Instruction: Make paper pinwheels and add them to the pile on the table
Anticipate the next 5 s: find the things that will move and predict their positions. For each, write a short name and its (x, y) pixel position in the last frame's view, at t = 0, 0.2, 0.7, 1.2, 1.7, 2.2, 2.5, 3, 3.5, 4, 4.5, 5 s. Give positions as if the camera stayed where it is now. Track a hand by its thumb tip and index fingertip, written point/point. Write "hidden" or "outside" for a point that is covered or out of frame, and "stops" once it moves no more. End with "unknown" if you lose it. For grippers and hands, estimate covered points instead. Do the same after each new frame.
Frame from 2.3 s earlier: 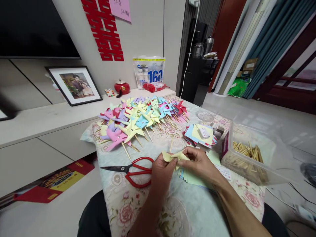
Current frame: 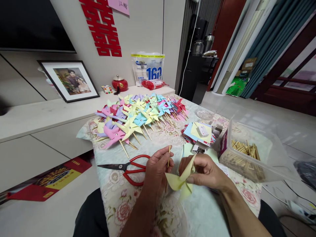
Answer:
yellow paper pinwheel: (183, 180) (184, 172) (183, 163) (183, 163) (183, 163) (184, 162) (183, 163) (186, 165) (180, 158) (175, 155) (177, 156) (172, 149)
wooden stick: (169, 158) (171, 158) (176, 155) (180, 155) (180, 155) (180, 157) (180, 158) hidden hidden hidden hidden (170, 177)
left hand: (173, 153)/(171, 148) (174, 154)/(173, 149) (179, 157)/(178, 153) (182, 161)/(180, 156) (180, 160)/(181, 156) (177, 160)/(182, 157) (177, 160)/(182, 158) (179, 164)/(184, 163) (182, 164)/(182, 159) (179, 156)/(175, 162) (181, 161)/(176, 163) (178, 160)/(174, 156)
right hand: (187, 182)/(182, 179) (187, 170)/(185, 171) (187, 159)/(180, 161) (187, 156)/(181, 159) (187, 156)/(183, 159) (187, 156)/(184, 159) (187, 157)/(183, 154) (190, 158)/(186, 158) (187, 153)/(185, 152) (186, 153)/(183, 144) (187, 153)/(179, 152) (192, 145)/(190, 144)

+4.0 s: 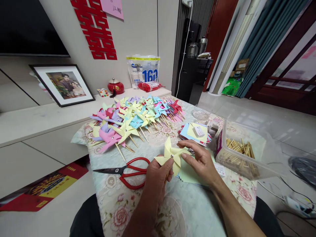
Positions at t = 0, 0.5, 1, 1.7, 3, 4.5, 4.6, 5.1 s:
yellow paper pinwheel: (171, 156) (173, 158) (168, 150) (167, 149) (179, 152) (161, 126) (164, 111) (169, 105)
wooden stick: hidden hidden (167, 179) (168, 177) hidden (168, 140) (170, 125) (175, 114)
left hand: (175, 157)/(171, 163) (177, 162)/(172, 164) (174, 161)/(170, 157) (173, 161)/(169, 153) (177, 170)/(176, 158) (163, 153)/(161, 148) (167, 155)/(164, 149) (173, 161)/(172, 155)
right hand: (182, 154)/(179, 145) (182, 154)/(175, 153) (187, 145)/(186, 144) (176, 155)/(175, 151) (178, 153)/(180, 147) (171, 149)/(172, 154) (174, 132)/(174, 136) (174, 118)/(176, 116)

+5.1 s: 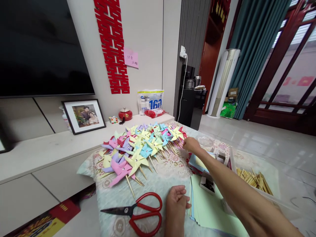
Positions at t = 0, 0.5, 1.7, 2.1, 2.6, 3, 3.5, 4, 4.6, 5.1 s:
left hand: (187, 197)/(185, 189) (186, 198)/(184, 190) (185, 188)/(185, 186) (184, 181)/(184, 178) (188, 184)/(193, 179) (189, 185)/(194, 180) stops
right hand: (182, 146)/(183, 143) (176, 145)/(180, 145) (186, 180)/(182, 179) (211, 154)/(208, 153) (204, 152)/(204, 150) stops

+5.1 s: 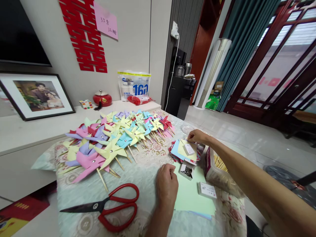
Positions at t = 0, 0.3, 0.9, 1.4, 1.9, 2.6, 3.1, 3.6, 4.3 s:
small white box: (189, 149) (189, 149) (189, 149) (189, 149) (190, 158) (179, 191) (184, 193) stops
yellow paper square: (187, 151) (187, 151) (187, 151) (187, 151) (187, 151) (187, 151) (187, 151) (182, 147) (180, 134)
left hand: (170, 175)/(175, 170) (170, 175)/(175, 169) (170, 175)/(175, 170) (169, 175)/(176, 170) (170, 175)/(176, 170) (168, 171)/(172, 166) (170, 169)/(172, 167) (171, 169)/(173, 167) (170, 166)/(169, 165)
right hand: (186, 140)/(187, 139) (188, 142)/(188, 141) (186, 141)/(187, 141) (189, 142)/(186, 142) (185, 154)/(189, 149) (184, 193)/(178, 184) (191, 153)/(189, 148) (190, 157)/(185, 150) (193, 135)/(185, 135)

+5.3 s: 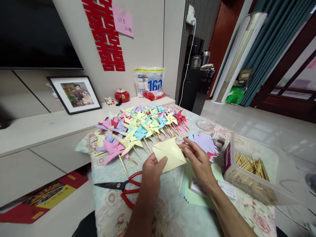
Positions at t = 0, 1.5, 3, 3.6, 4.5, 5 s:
yellow paper square: (169, 155) (168, 163) (169, 231) (169, 233) outside outside
left hand: (169, 156)/(166, 149) (168, 157)/(161, 149) outside outside outside outside
right hand: (185, 148)/(183, 140) (176, 159)/(175, 163) outside/(172, 236) outside/(186, 234) outside/(175, 236) outside

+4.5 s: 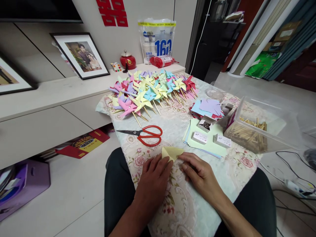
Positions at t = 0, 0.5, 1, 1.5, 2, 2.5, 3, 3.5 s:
yellow paper square: (171, 153) (168, 156) (166, 161) (166, 157) (166, 158) (166, 159) (168, 161) (174, 161)
left hand: (165, 172)/(173, 162) (163, 172)/(171, 164) (156, 171)/(163, 158) (161, 174)/(170, 166) (162, 176)/(169, 168) (160, 177)/(168, 170) (165, 174)/(161, 162) (159, 163)/(162, 164)
right hand: (184, 164)/(177, 159) (180, 170)/(173, 169) (178, 174)/(172, 175) (176, 175)/(169, 172) (177, 158)/(172, 155) (171, 159)/(174, 163) (175, 156)/(177, 163) (183, 156)/(175, 159)

